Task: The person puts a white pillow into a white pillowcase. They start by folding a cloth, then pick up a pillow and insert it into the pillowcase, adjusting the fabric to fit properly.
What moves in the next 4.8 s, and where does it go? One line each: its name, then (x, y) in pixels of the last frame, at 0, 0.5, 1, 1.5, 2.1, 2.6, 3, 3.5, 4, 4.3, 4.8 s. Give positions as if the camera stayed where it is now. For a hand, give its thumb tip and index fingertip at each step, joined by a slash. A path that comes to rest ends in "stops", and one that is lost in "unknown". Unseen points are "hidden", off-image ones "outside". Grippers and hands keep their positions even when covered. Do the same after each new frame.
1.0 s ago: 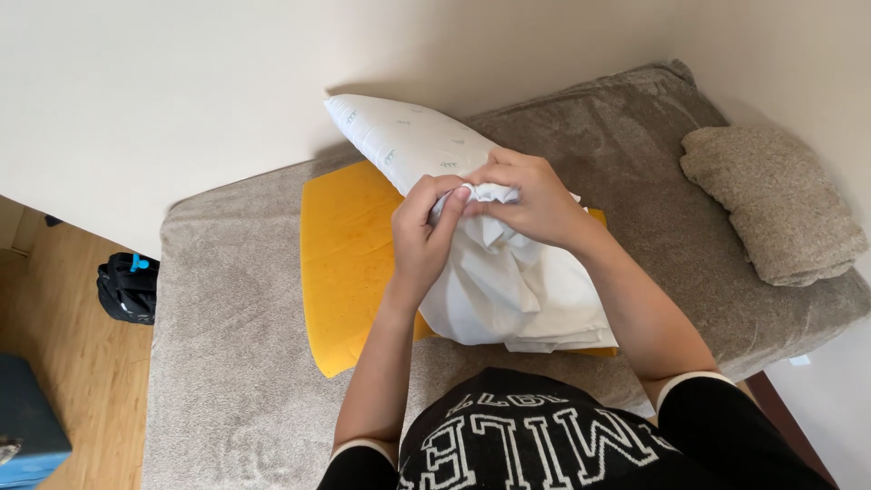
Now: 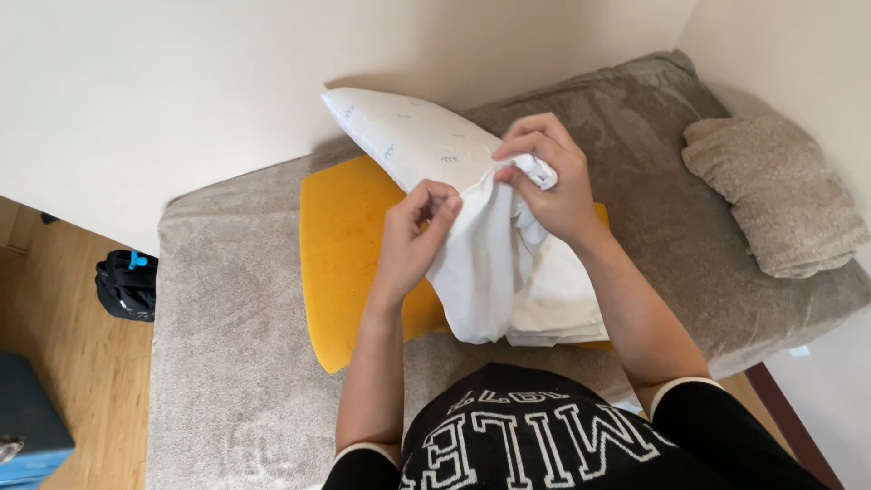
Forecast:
white pillowcase: (485, 252) (498, 236) (517, 231) (493, 246) (478, 242) (464, 221) (464, 247) (647, 230) (531, 222) (547, 269) (557, 236)
left hand: (460, 204)/(462, 207) (465, 202)/(447, 220) (475, 202)/(460, 201) (476, 189)/(467, 193) (404, 179)/(448, 177) (427, 235)/(415, 170) (403, 200)/(441, 183) (437, 292)/(456, 276) (382, 207)/(415, 179) (408, 252)/(419, 242) (387, 290)/(366, 252)
right hand: (488, 181)/(491, 154) (513, 146)/(515, 155) (521, 150)/(519, 155) (514, 168)/(514, 173) (510, 248)/(497, 178) (535, 191)/(540, 190) (514, 233)/(511, 238) (792, 211)/(818, 148) (711, 192)/(646, 174) (667, 199)/(655, 193) (727, 130)/(715, 129)

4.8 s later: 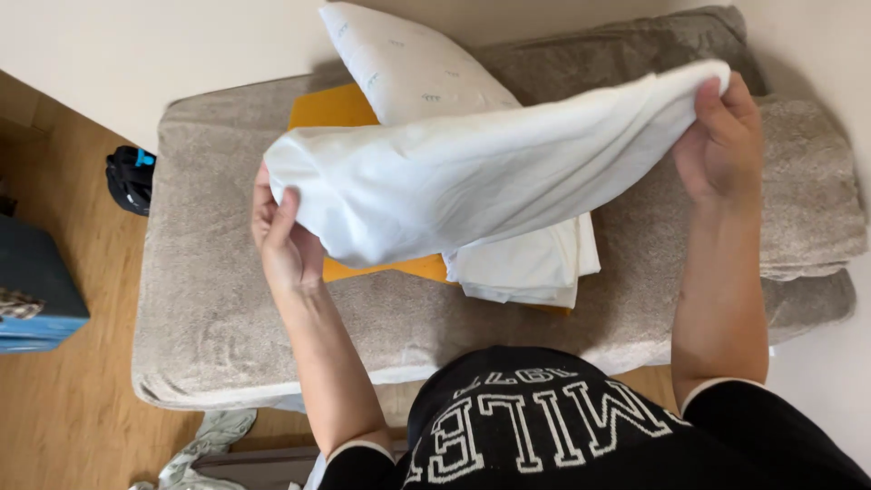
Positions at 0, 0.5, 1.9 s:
white pillowcase: (483, 174) (470, 171) (526, 205)
left hand: (295, 194)/(291, 157) (228, 168)/(262, 155) (380, 277)/(389, 274)
right hand: (692, 90)/(682, 87) (691, 77)/(681, 79) (680, 123)/(674, 129)

